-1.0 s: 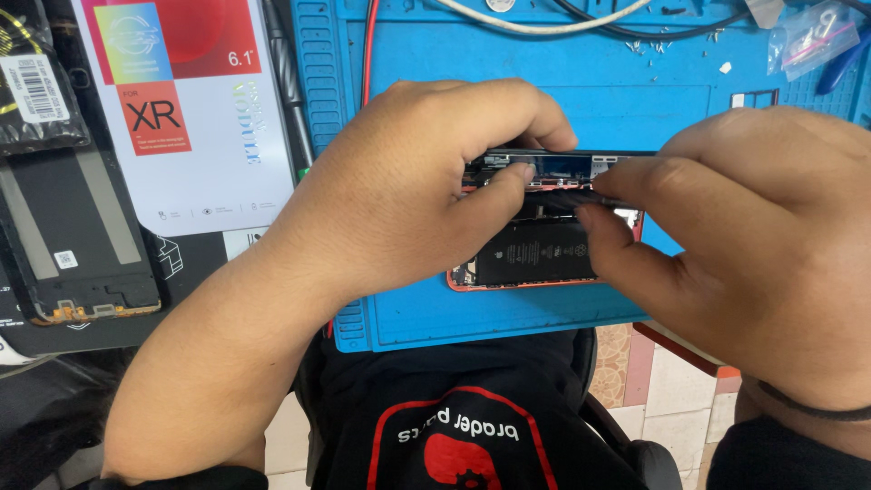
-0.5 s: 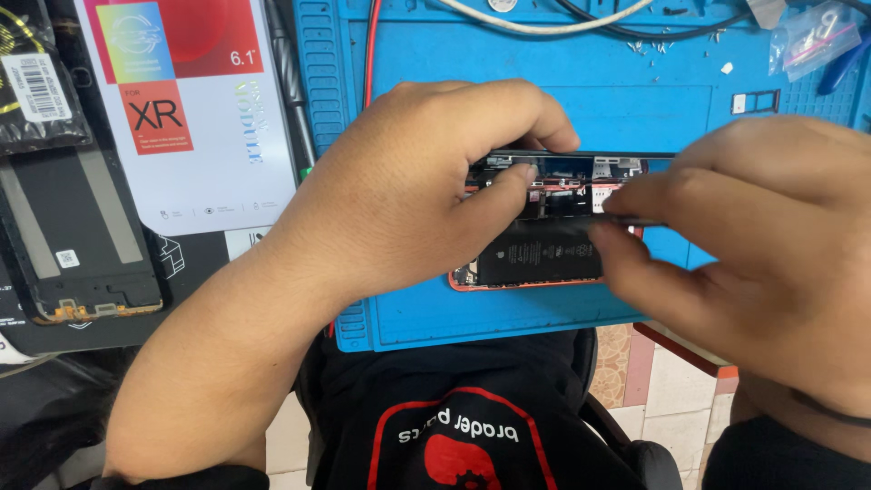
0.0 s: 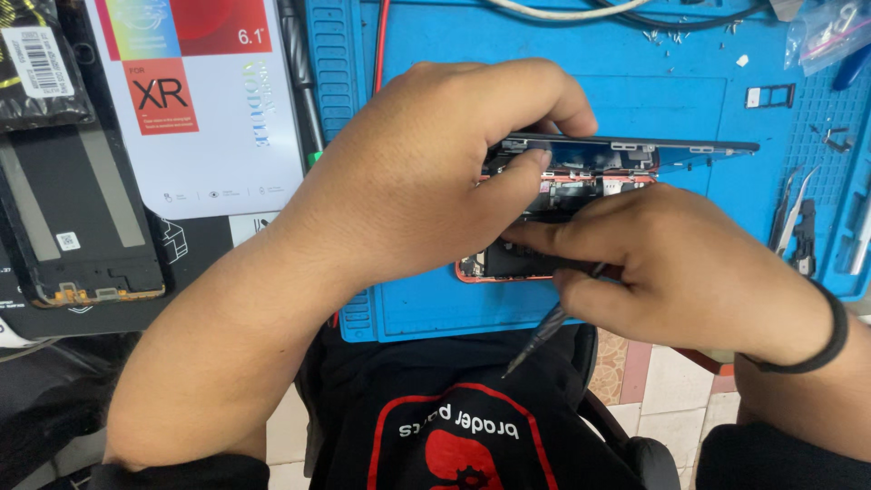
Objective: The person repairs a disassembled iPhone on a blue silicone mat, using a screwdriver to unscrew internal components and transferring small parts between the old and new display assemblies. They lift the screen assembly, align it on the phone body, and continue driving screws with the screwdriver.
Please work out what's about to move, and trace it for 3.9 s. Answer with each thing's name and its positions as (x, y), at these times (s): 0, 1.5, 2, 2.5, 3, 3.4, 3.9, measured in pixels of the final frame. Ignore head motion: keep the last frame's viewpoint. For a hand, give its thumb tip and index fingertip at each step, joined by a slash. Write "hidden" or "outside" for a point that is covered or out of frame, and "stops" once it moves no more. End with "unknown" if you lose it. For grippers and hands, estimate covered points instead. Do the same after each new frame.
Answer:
gray spiral-grip precision screwdriver: (566, 308) (676, 233) (680, 226) (675, 228) (676, 228) (698, 231) (645, 204)
black iPhone display assembly: (619, 152) (635, 158) (637, 151) (636, 149) (637, 147) (639, 147) (608, 159)
left hand: (533, 158)/(578, 122) (547, 240)/(559, 208) (562, 234)/(553, 205) (557, 224)/(551, 204) (557, 227)/(546, 208) (538, 203)/(562, 183) (532, 164)/(570, 135)
right hand: (578, 292)/(523, 249) (689, 246)/(720, 217) (674, 240)/(717, 215) (672, 241)/(713, 214) (670, 239)/(715, 207) (703, 243)/(747, 219) (643, 219)/(666, 190)

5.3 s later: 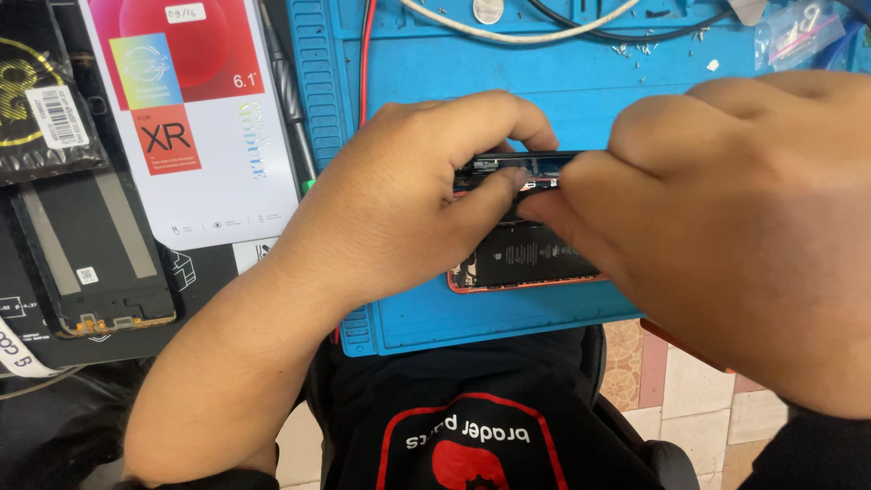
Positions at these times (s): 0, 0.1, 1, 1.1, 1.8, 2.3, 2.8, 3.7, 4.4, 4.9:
gray spiral-grip precision screwdriver: (547, 195) (525, 196) (521, 198) (521, 193) (818, 182) outside outside (675, 232) (633, 228) (632, 229)
black iPhone display assembly: (558, 162) (509, 161) (501, 176) (507, 174) (545, 168) (536, 174) (527, 174) (613, 164) stops
left hand: (517, 184)/(540, 155) (519, 181)/(547, 149) (506, 200)/(543, 152) (502, 200)/(542, 154) (511, 199)/(523, 155) (488, 192)/(483, 159) (473, 192)/(475, 160) (544, 224)/(551, 187) (551, 224)/(554, 193) (552, 226)/(549, 196)
right hand: (562, 220)/(620, 210) (559, 222)/(608, 203) (564, 207)/(586, 180) (563, 204)/(593, 177) (638, 261)/(676, 232) outside outside (726, 227)/(710, 235) (677, 218)/(661, 235) (669, 220)/(660, 236)

